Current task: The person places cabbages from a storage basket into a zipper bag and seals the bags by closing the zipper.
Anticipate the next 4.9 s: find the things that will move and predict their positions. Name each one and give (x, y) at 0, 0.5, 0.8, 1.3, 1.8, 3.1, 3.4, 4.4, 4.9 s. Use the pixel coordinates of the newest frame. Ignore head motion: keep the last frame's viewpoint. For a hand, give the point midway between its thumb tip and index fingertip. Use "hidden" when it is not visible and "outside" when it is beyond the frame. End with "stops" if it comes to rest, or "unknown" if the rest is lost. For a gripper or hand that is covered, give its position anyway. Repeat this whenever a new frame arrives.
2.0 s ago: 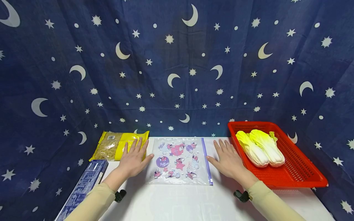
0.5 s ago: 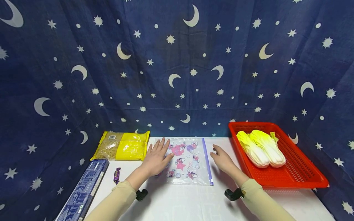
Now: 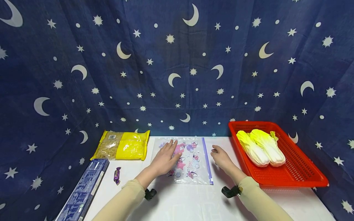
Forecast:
clear printed zipper bag with purple zip: (183, 161) (183, 161) (183, 161) (183, 161) (183, 161) (176, 157) (176, 156) (185, 159) (186, 159)
left hand: (180, 148) (191, 151) (199, 155) (206, 159) (208, 159) (200, 155) (200, 154) (193, 151) (190, 150)
right hand: (214, 150) (215, 153) (216, 154) (218, 154) (220, 155) (205, 154) (205, 152) (205, 146) (206, 148)

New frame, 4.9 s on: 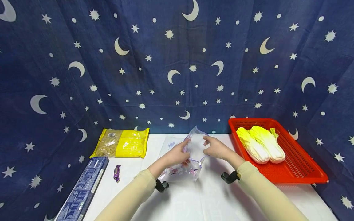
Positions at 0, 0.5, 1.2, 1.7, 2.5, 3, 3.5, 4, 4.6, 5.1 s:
left hand: (190, 148) (182, 147) (179, 144) (179, 146) (180, 152) (178, 153) (181, 154) (182, 154) stops

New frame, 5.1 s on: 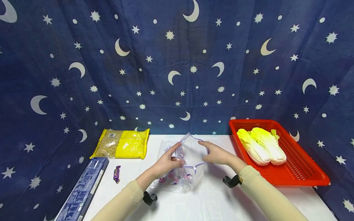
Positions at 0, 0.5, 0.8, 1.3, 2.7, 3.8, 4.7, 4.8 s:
left hand: (184, 154) (185, 153) (185, 152) (189, 154) (189, 154) (192, 156) stops
right hand: (202, 151) (203, 150) (206, 153) (205, 151) (258, 133) (257, 140) (256, 146) (256, 146)

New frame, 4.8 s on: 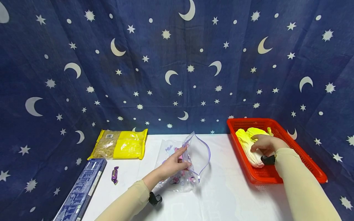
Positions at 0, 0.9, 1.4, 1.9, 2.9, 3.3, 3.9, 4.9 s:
yellow and white napa cabbage: (249, 148) (249, 148) (249, 148) (251, 144) (253, 136) (252, 128) (237, 123) (213, 132)
right hand: (254, 145) (251, 145) (252, 144) (256, 140) (259, 132) (256, 127) (241, 121) (218, 131)

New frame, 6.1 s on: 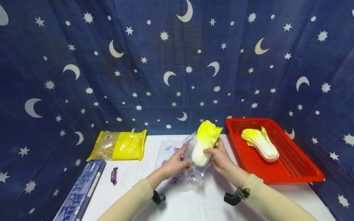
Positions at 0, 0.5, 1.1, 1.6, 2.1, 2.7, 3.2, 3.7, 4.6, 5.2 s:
clear printed zipper bag with purple zip: (180, 163) (177, 161) (174, 158) stops
yellow and white napa cabbage: (205, 143) (204, 145) (202, 146) (202, 147) (206, 144) (202, 145) (197, 149) (194, 149) (200, 144) (194, 148)
left hand: (192, 155) (191, 152) (192, 149) (191, 150) (192, 150) (189, 147) (189, 145) (187, 143) (190, 146) (186, 142)
right hand: (210, 144) (209, 147) (206, 147) (206, 147) (210, 143) (204, 148) (201, 151) (197, 152) (199, 144) (197, 146)

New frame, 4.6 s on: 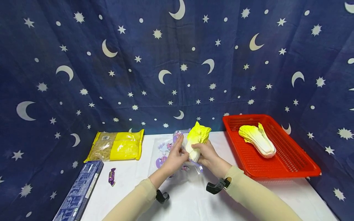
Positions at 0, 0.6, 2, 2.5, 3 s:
yellow and white napa cabbage: (196, 142) (191, 146) stops
left hand: (187, 145) (182, 141) (182, 138) (183, 136) (185, 140)
right hand: (196, 142) (194, 144) (186, 143) (181, 139) (184, 140)

